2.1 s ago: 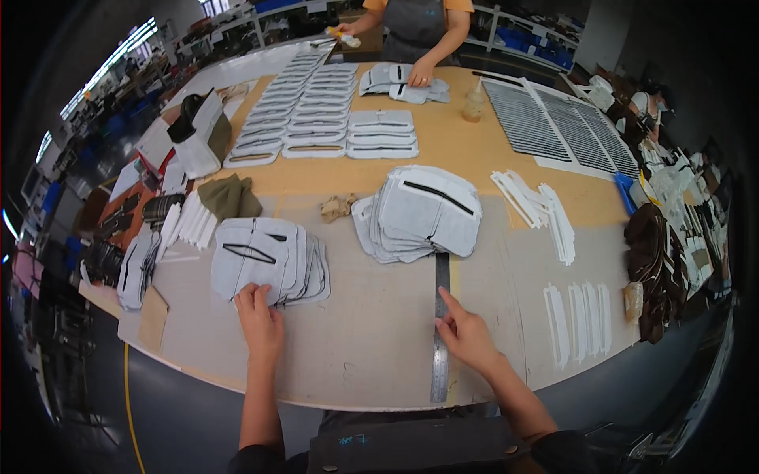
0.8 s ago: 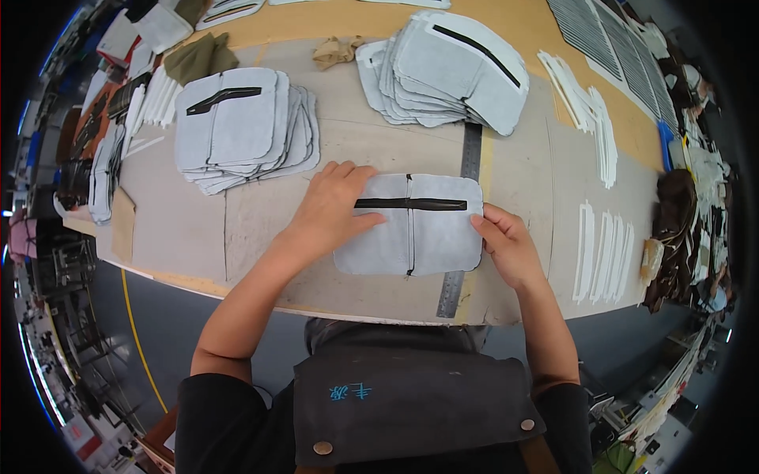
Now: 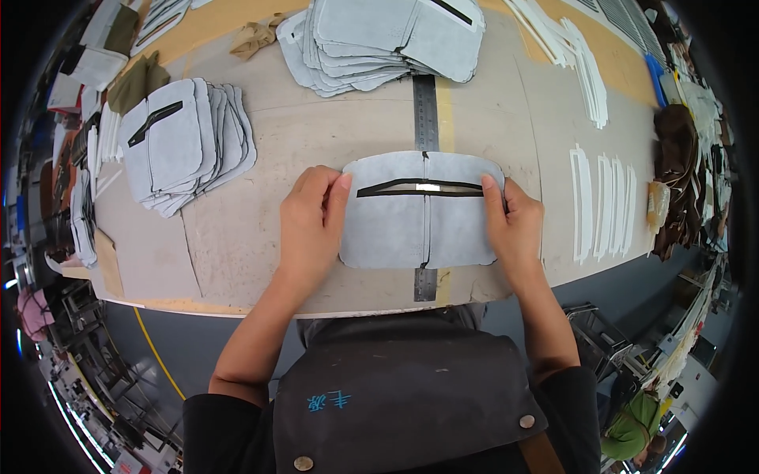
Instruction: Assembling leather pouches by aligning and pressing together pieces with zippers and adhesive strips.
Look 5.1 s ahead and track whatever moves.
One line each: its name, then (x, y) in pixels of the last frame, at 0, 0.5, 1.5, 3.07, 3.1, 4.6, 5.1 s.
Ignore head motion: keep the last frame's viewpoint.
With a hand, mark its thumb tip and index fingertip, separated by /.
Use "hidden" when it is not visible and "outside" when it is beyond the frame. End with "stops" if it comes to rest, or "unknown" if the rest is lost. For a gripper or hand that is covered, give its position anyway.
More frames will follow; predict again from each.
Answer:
grey leather pouch panel with black slot: (425, 211) (446, 228) stops
left hand: (354, 184)/(344, 190) (377, 196)/(354, 219) (364, 207)/(343, 214) (428, 269)/(430, 202) (428, 268)/(430, 201) (387, 266)/(376, 186) (551, 258)/(568, 243)
right hand: (482, 177)/(495, 208) (503, 198)/(512, 226) (433, 255)/(442, 198) (446, 252)/(442, 202) (445, 252)/(441, 202) (497, 259)/(536, 208) (586, 278)/(567, 260)

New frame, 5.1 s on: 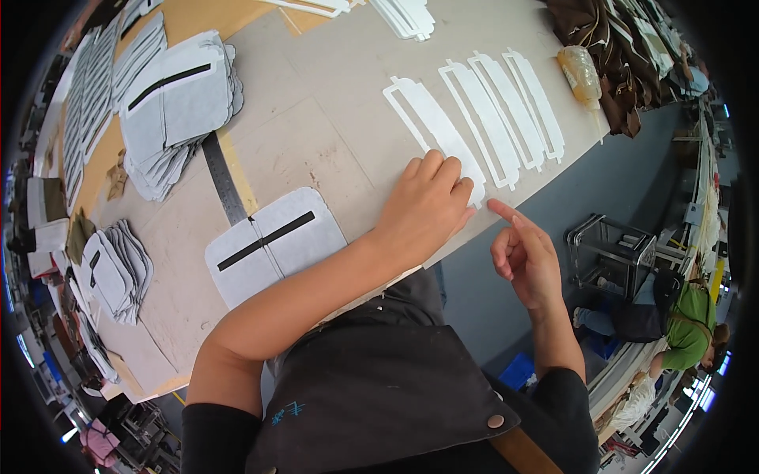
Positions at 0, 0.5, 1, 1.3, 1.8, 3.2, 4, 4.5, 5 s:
white slotted adhesive strip: (439, 133) (437, 118) (375, 132) (287, 193) (235, 235) (256, 237) stops
left hand: (459, 213)/(468, 187) (482, 197)/(477, 190) (383, 169)/(380, 159) (236, 231)/(228, 223) (199, 263)/(202, 262) (230, 255)/(224, 258) stops
right hand: (517, 214)/(489, 204) (526, 197)/(495, 184) (510, 191)/(498, 164) (410, 174)/(410, 119) (317, 190)/(321, 184) (342, 192)/(350, 193) (344, 187)/(354, 190) stops

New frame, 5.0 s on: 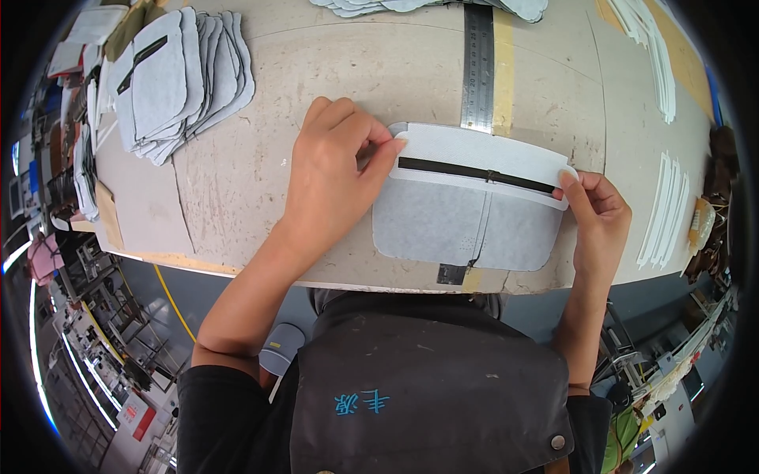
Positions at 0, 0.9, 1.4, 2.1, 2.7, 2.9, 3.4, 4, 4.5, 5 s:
white slotted adhesive strip: (485, 160) (484, 161) (472, 160) (472, 159) (472, 158) (471, 158) (469, 157) (468, 157) (476, 160) (477, 163)
left hand: (390, 144)/(377, 147) (380, 165)/(388, 161) (367, 165)/(373, 161) (366, 167)/(373, 163) (366, 167)/(373, 163) (365, 168)/(372, 164) (364, 169)/(371, 162) (354, 175)/(363, 165) (365, 186)/(379, 173) (347, 193)/(375, 174)
right hand: (563, 173)/(562, 179) (564, 177)/(562, 183) (556, 178)/(560, 181) (553, 177)/(560, 181) (557, 217)/(553, 195) (553, 219)/(551, 196) (547, 224)/(546, 196) (546, 222)/(546, 198) (557, 224)/(552, 198) (561, 226)/(554, 194)

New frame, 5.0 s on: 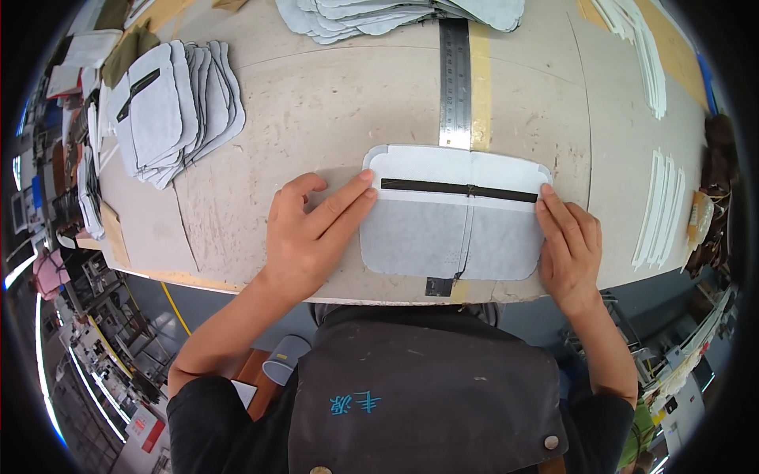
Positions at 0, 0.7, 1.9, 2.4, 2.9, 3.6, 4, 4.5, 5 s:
grey leather pouch panel with black slot: (463, 214) (463, 214) (463, 214) (463, 214) (463, 214) (463, 214) (463, 214) (461, 215) (485, 222)
white slotted adhesive strip: (464, 174) (467, 169) (463, 172) (463, 173) (463, 170) (462, 171) (462, 171) (471, 172) (481, 228)
left hand: (340, 210)/(364, 192) (482, 210)/(493, 196) (375, 198)/(377, 185) (382, 200)/(383, 190) (412, 223)/(428, 207) (365, 232)/(380, 214) (412, 187)/(424, 156) (456, 176)/(471, 156) (472, 241)/(476, 229)
right hand: (553, 230)/(542, 200) (527, 222)/(529, 204) (493, 227)/(486, 200) (494, 232)/(480, 201) (487, 234)/(472, 202) (517, 250)/(526, 217) (528, 208)/(535, 173) (494, 144)/(495, 139) (492, 151)/(492, 145)

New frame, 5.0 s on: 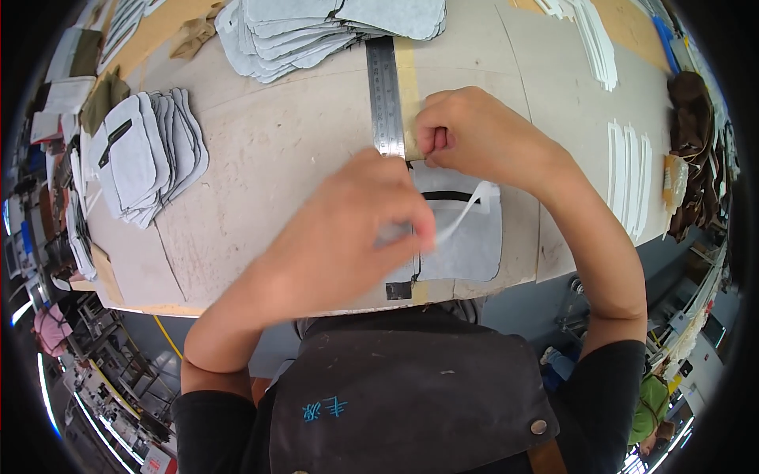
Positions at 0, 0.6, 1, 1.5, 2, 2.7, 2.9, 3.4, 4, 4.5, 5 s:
grey leather pouch panel with black slot: (436, 225) (409, 221) stops
white slotted adhesive strip: (422, 231) (414, 178) (414, 178) (418, 177) (429, 179) (445, 175) (450, 178) (445, 177) (447, 177) (406, 175) (408, 175)
left hand: (419, 245)/(418, 233) (424, 159)/(399, 157) (422, 154)/(397, 152) (420, 155)/(406, 146) (441, 158)/(429, 150) (432, 170)/(431, 158) (436, 167)/(429, 162) (449, 158)/(426, 154) (444, 153)/(428, 153) (395, 156)/(382, 147) (399, 152)/(382, 148)
right hand: (435, 155)/(435, 150) (470, 221)/(461, 198) (470, 221)/(459, 197) (468, 219)/(458, 197) (465, 221)/(457, 197) (462, 222)/(455, 198) (462, 222)/(455, 197) (461, 221)/(455, 197) (461, 222)/(457, 193) (463, 221)/(452, 183) (460, 222)/(431, 182)

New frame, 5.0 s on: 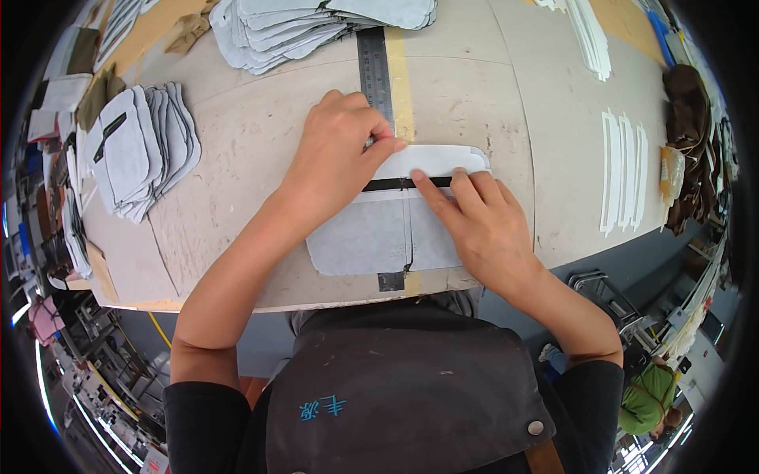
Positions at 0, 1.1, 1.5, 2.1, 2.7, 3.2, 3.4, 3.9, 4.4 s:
left hand: (394, 143)/(377, 139) (358, 149)/(343, 147) (360, 149)/(346, 147) (337, 176)/(332, 157) (398, 226)/(403, 167) (328, 245)/(321, 182) (317, 246)/(319, 192) (309, 245)/(321, 211) (321, 201)/(320, 158)
right hand: (456, 214)/(426, 172) (440, 210)/(403, 175) (440, 209)/(395, 175) (440, 211)/(396, 177) (459, 211)/(441, 167) (474, 230)/(471, 173) (483, 232)/(480, 178) (495, 235)/(490, 191) (489, 223)/(486, 193)

